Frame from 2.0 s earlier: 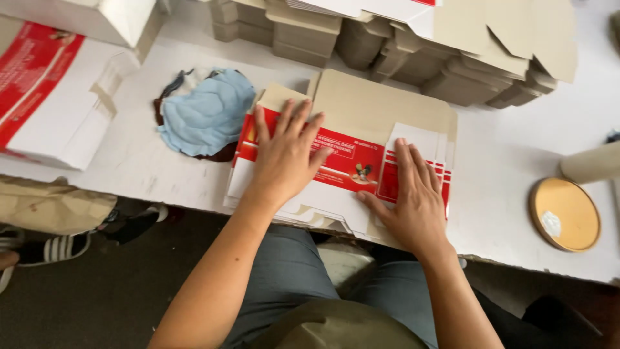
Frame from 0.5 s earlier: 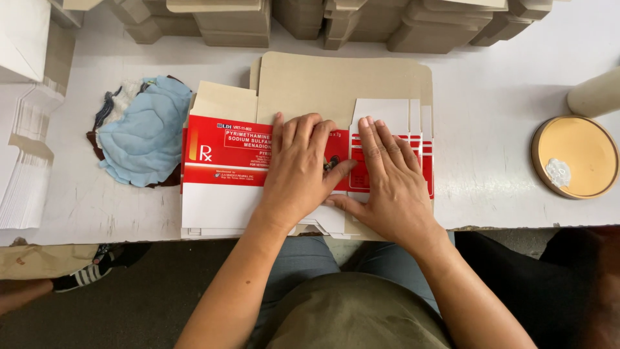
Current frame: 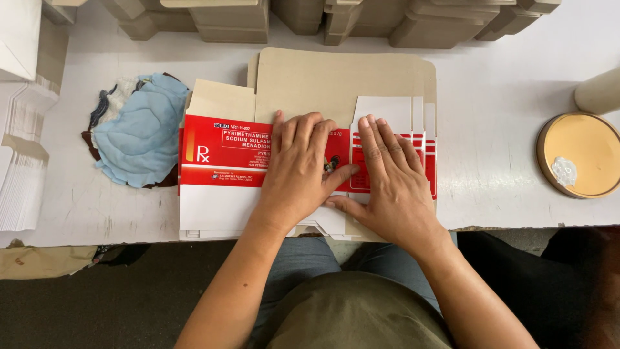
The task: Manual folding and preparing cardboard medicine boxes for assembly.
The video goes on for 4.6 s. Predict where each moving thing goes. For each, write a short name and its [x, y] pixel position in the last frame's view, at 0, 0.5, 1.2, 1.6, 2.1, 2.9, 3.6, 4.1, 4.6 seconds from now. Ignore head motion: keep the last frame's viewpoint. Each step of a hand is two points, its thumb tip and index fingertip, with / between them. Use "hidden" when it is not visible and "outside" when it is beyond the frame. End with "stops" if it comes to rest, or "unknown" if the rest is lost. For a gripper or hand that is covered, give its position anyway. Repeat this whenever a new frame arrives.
red and white flat medicine carton: [302, 148] [298, 149] [296, 150] [296, 150] [292, 149] [293, 154] [293, 159] [291, 158] [293, 164]
left hand: [358, 172]/[331, 124] [354, 170]/[328, 122] [354, 170]/[338, 126] [356, 169]/[337, 125] [356, 171]/[346, 131] [356, 175]/[346, 134] [356, 178]/[347, 137] [353, 179]/[343, 139] [347, 181]/[345, 140]
right hand: [326, 204]/[367, 123] [327, 202]/[368, 120] [327, 202]/[368, 121] [328, 205]/[370, 124] [439, 291]/[429, 280] [399, 204]/[400, 182] [385, 297]/[385, 274] [402, 213]/[402, 177] [347, 188]/[356, 133]

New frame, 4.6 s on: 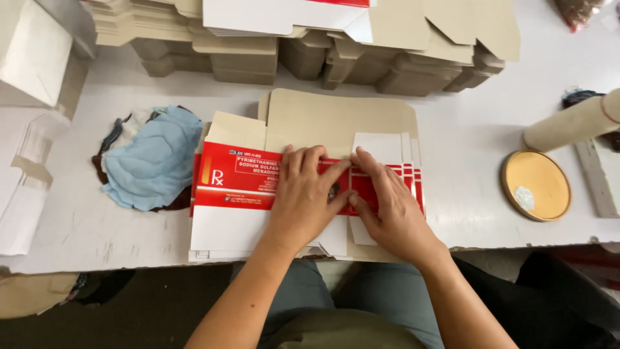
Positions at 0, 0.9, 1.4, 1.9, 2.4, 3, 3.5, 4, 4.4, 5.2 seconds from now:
red and white flat medicine carton: [344, 16] [344, 16] [344, 16] outside [318, 158] [319, 163] [326, 158] [326, 159] [323, 152] [328, 151]
left hand: [349, 196]/[347, 159] [352, 191]/[345, 153] [358, 200]/[346, 162] [355, 199]/[345, 162] [294, 167]/[284, 137] [152, 137]/[150, 123] [275, 167]/[252, 143] [308, 164]/[305, 133] [324, 164]/[317, 148] [331, 166]/[322, 146]
right hand: [351, 200]/[360, 151] [326, 227]/[359, 149] [358, 97]/[380, 22] [370, 55]/outside [337, 252]/[364, 193] [330, 211]/[340, 162] [328, 222]/[349, 160] [323, 226]/[346, 166] [502, 195]/[549, 175] [520, 208]/[547, 192]

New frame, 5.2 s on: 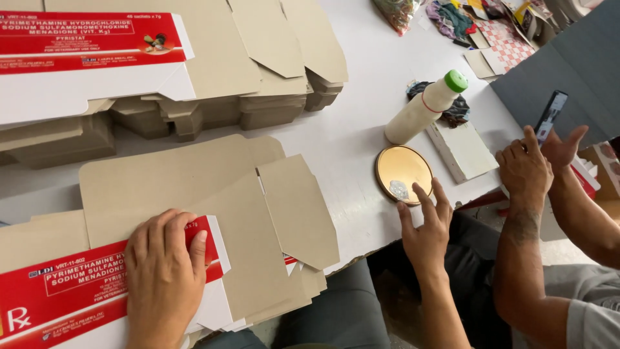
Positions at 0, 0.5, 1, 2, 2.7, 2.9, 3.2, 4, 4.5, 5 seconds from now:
red and white flat medicine carton: [174, 242] [175, 245] [183, 256] [185, 256] [189, 254] [190, 257] [189, 258] [170, 265] [158, 255] [155, 253]
left hand: [206, 236]/[189, 216] [205, 235]/[194, 212] [205, 239]/[199, 216] [205, 241]/[199, 219] [206, 243]/[198, 218] [206, 241]/[198, 219] [206, 241]/[196, 219] [206, 258]/[197, 227] [199, 248]/[194, 219] [198, 229]/[190, 215]
right hand: [400, 206]/[414, 186] [254, 249]/[247, 216] [238, 243]/[217, 223] [236, 246]/[208, 221] [274, 294]/[231, 277] [276, 296]/[231, 278] [277, 299]/[231, 283] [299, 254]/[312, 197] [219, 253]/[218, 200] [203, 290]/[218, 195]

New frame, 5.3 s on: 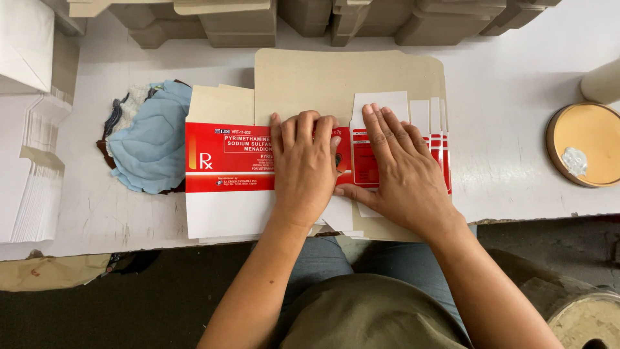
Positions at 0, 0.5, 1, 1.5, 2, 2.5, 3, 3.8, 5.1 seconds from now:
blue and brown cloth pad: [147, 138] [147, 145] [289, 161] [295, 173] [127, 115] stops
red and white flat medicine carton: [302, 148] [301, 169] [310, 166] [309, 159] [303, 163] [303, 160] [295, 165] hidden hidden
red and white flat medicine carton: outside outside outside outside outside outside outside [314, 127] [321, 144]
left hand: [339, 137]/[332, 126] [163, 133]/[137, 102] [305, 167]/[303, 133] [342, 183]/[341, 138] [162, 153]/[131, 104] [343, 169]/[347, 137] [351, 193]/[343, 144] [342, 187]/[332, 150] [278, 152]/[256, 109]
right hand: [333, 194]/[372, 107] [368, 170]/[375, 120] [367, 170]/[376, 120] [373, 167]/[378, 118] [368, 167]/[370, 118] [333, 203]/[372, 117] [356, 75]/outside [357, 214]/[334, 192] [338, 195]/[353, 120]

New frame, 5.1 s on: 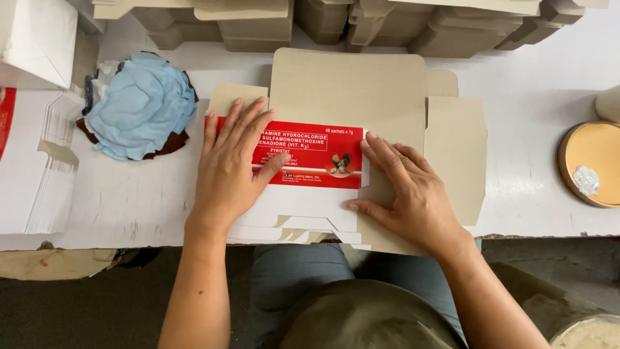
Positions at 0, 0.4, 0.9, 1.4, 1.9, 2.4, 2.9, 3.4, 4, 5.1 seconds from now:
red and white flat medicine carton: [334, 153] [332, 158] [320, 160] [323, 159] [337, 161] [339, 160] [345, 156] [343, 157] [343, 156] [321, 157]
left hand: [290, 159]/[270, 113] [348, 133]/[344, 113] [348, 145]/[341, 135] [354, 141]/[342, 133] [354, 139]/[350, 126] [340, 141]/[344, 132] [342, 141]/[343, 128] [348, 130]/[342, 132] [344, 143]/[346, 130] [360, 145]/[351, 136]
right hand: [349, 208]/[371, 132] [342, 210]/[369, 133] [573, 195]/outside [569, 200]/[603, 183] [426, 183]/[422, 147] [381, 163]/[365, 136] [383, 210]/[362, 185] [392, 222]/[363, 188] [468, 193]/[474, 161] [354, 197]/[391, 133]

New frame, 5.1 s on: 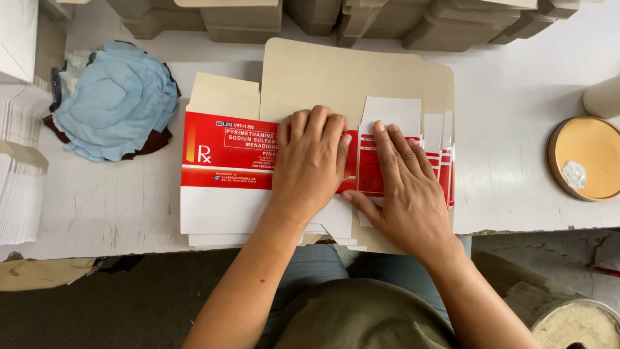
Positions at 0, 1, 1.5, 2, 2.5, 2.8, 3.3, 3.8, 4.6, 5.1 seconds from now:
red and white flat medicine carton: [310, 150] [308, 153] [310, 149] [303, 157] [306, 156] [302, 156] [295, 156] hidden hidden hidden
red and white flat medicine carton: outside outside outside outside outside outside outside [340, 125] [335, 143] [329, 150]
left hand: [351, 138]/[341, 128] [348, 137]/[342, 125] [351, 137]/[344, 124] [355, 180]/[353, 141] [361, 196]/[353, 148] [362, 191]/[353, 143] [360, 188]/[352, 140] [333, 239]/[335, 212] [317, 190]/[312, 171] [242, 132]/[236, 103]
right hand: [346, 192]/[384, 125] [375, 171]/[381, 124] [346, 188]/[385, 122] [361, 191]/[386, 126] [380, 162]/[388, 99] [420, 6]/outside [433, 46]/outside [384, 192]/[396, 144] [386, 184]/[404, 130] [372, 185]/[385, 135]

